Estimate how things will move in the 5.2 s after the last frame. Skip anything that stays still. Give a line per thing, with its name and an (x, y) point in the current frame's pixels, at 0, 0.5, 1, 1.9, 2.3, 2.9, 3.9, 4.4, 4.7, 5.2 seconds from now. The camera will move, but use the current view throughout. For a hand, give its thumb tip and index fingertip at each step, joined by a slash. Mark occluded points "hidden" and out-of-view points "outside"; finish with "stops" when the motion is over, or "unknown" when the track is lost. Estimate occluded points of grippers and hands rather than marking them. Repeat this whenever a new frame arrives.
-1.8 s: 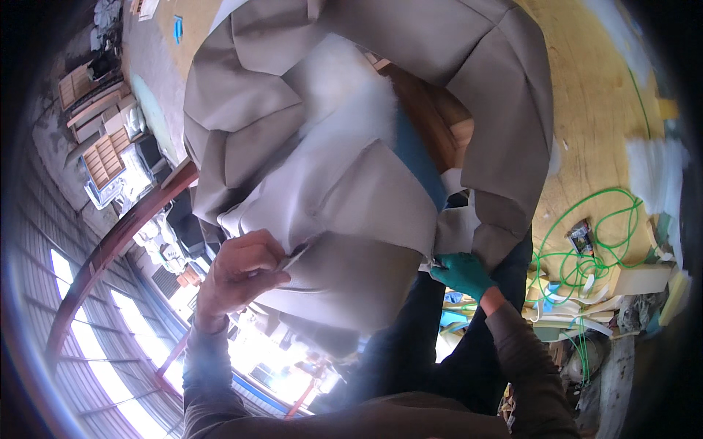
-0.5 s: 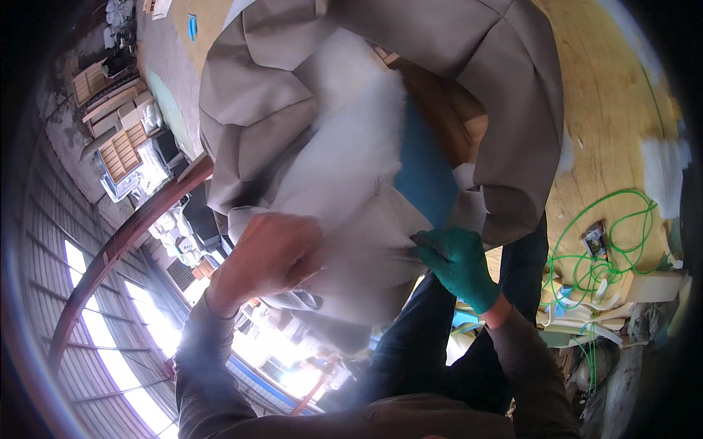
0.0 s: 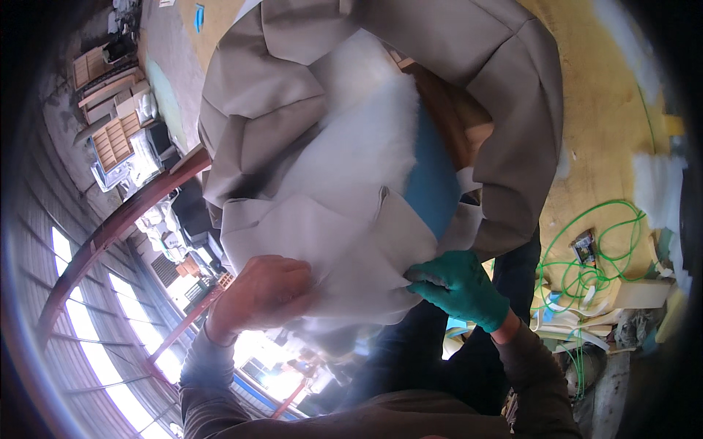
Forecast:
grey-brown upholstery cover: (335, 241) (347, 239) (350, 228) (320, 243) stops
white batting sheet: (628, 49) (628, 49) (628, 49) hidden hidden hidden (600, 117) (554, 134) (549, 127) (567, 151)
left hand: (316, 296)/(289, 296) (378, 187)/(371, 174) (404, 177)/(387, 146) (642, 167)/(639, 172) unknown
right hand: (415, 290)/(414, 275) (430, 289)/(425, 269) (611, 198)/(607, 195) unknown

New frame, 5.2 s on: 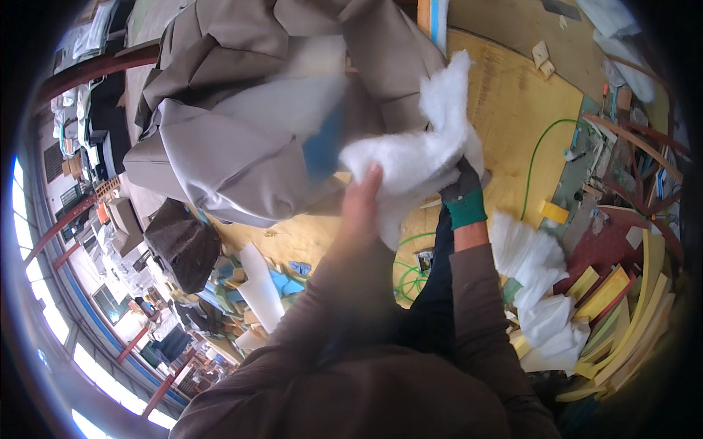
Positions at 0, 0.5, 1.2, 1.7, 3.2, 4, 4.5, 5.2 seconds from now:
grey-brown upholstery cover: (231, 159) (231, 159) (231, 159) (231, 159) (219, 160) (220, 149) (220, 147) (219, 142)
white batting sheet: (409, 159) (388, 178) (350, 174) (359, 152) (295, 118) (363, 108) (299, 118) (310, 114)
small white batting scrap: (447, 90) (438, 114) (536, 190) stops
left hand: (373, 161)/(391, 161) (401, 180)/(397, 176) (331, 176)/(354, 170) (364, 165)/(370, 172) (283, 166)/(289, 148) (294, 151)/(287, 140) (283, 146)/(280, 140) (279, 141)/(282, 138)
right hand: (458, 147)/(440, 142) (438, 146)/(416, 138) (513, 219)/(505, 223) (387, 205)/(396, 173) (316, 137)/(294, 121) (372, 134)/(372, 123) (314, 138)/(297, 123) (339, 118)/(333, 95)

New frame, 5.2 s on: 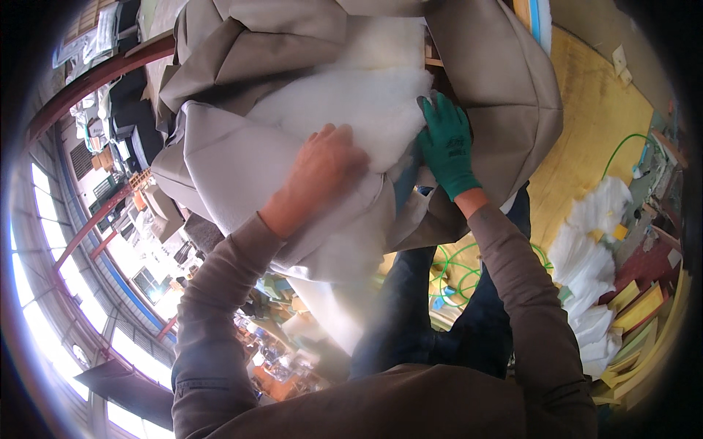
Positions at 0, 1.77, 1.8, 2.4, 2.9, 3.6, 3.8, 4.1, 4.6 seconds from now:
grey-brown upholstery cover: (269, 165) (260, 161) (260, 161) (302, 209) (305, 202) (304, 195) (307, 196) (309, 196) (301, 197)
white batting sheet: (390, 123) (367, 128) (367, 128) (371, 133) (369, 133) (375, 145) (377, 149) (378, 151) hidden
left hand: (357, 169)/(360, 164) (353, 171)/(336, 147) (353, 168)/(334, 144) (356, 162)/(345, 152) (361, 165)/(357, 152) (362, 163)/(354, 161) (364, 162)/(356, 160) (364, 160)/(357, 160) (361, 148)/(367, 136)
right hand: (427, 130)/(420, 100) (375, 150)/(382, 125) (375, 150)/(382, 125) (375, 156)/(384, 124) (371, 158)/(375, 129) (382, 168)/(376, 133) (386, 169)/(378, 133) (389, 174)/(374, 135) (415, 175)/(417, 139)

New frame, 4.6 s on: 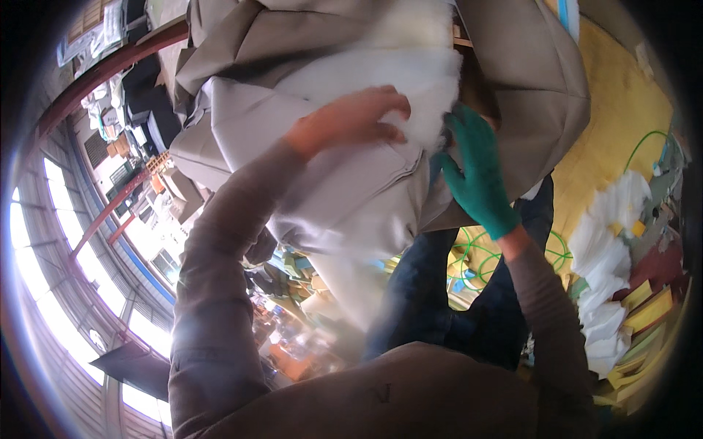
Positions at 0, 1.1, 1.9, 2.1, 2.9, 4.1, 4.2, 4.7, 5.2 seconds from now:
grey-brown upholstery cover: (330, 176) (325, 158) (343, 170) (343, 165) (358, 145) (342, 166) (347, 159) (363, 137) (372, 140)
left hand: (393, 126)/(399, 114) (422, 139)/(421, 125) (394, 133)/(408, 105) (392, 122)/(404, 104) (403, 75)/(418, 68) (393, 128)/(395, 110) (401, 108)/(404, 92) (431, 82)/(429, 72) (445, 73)/(444, 55)
right hand: (447, 155)/(450, 119) (390, 216)/(418, 169) (423, 210)/(432, 194) (402, 233)/(409, 215) (431, 183)/(432, 178) (424, 181)/(433, 161) (428, 171)/(437, 155) (444, 136)/(448, 130) (449, 126)/(449, 124)

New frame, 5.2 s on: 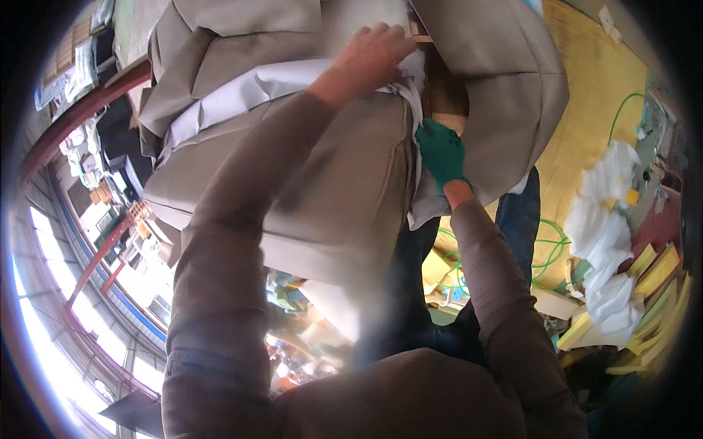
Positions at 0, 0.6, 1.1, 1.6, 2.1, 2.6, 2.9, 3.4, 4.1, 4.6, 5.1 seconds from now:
grey-brown upholstery cover: (341, 159) (304, 138) (291, 143) (308, 175) (293, 190) (297, 226) (301, 238) (265, 183) (269, 185) (262, 180) (266, 177)
left hand: (406, 74)/(402, 55) (377, 171)/(375, 149) (365, 175)/(365, 156) (340, 106)/(358, 92) (275, 265)/(290, 247) (362, 181)/(353, 157) (357, 185)/(344, 168) (356, 194)/(352, 187) (355, 191)/(354, 182) (359, 182)/(358, 173) (358, 179)/(357, 170)
right hand: (420, 131)/(420, 129) (408, 125)/(412, 117) (415, 131)/(417, 128) (426, 169)/(428, 164) (403, 259)/(398, 248) (388, 291)/(382, 285) (389, 293)/(381, 281) (432, 197)/(423, 166) (402, 160)/(390, 141) (405, 135)/(397, 121) (374, 163)/(365, 153)

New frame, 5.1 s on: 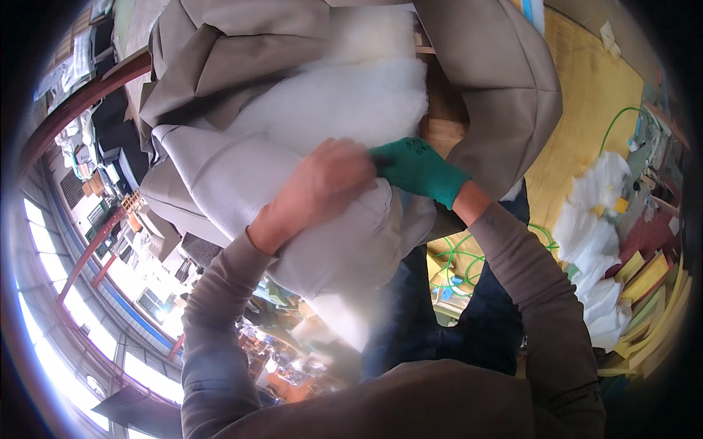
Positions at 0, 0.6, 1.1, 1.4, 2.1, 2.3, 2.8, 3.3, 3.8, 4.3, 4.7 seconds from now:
grey-brown upholstery cover: (275, 181) (308, 217) (301, 214) (304, 211) (305, 207) (308, 215) (308, 217) (309, 209) (293, 182) (313, 179) (341, 168)
left hand: (363, 187)/(362, 179) (373, 173)/(366, 166) (379, 167)/(370, 165) (379, 170)/(373, 168) (383, 173)/(380, 169) (388, 178)/(387, 172) (391, 176)/(393, 174) (372, 155)/(377, 146) (291, 239)/(315, 224) (377, 104)/(387, 93) (393, 85)/(401, 79)
right hand: (375, 169)/(367, 159) (423, 155)/(407, 151) (427, 155)/(413, 151) (415, 132)/(410, 134) (394, 124)/(411, 100) (405, 124)/(411, 107) (413, 129)/(419, 115) (424, 137)/(433, 112) (368, 280)/(385, 234) (412, 165)/(415, 165) (425, 151)/(423, 147)

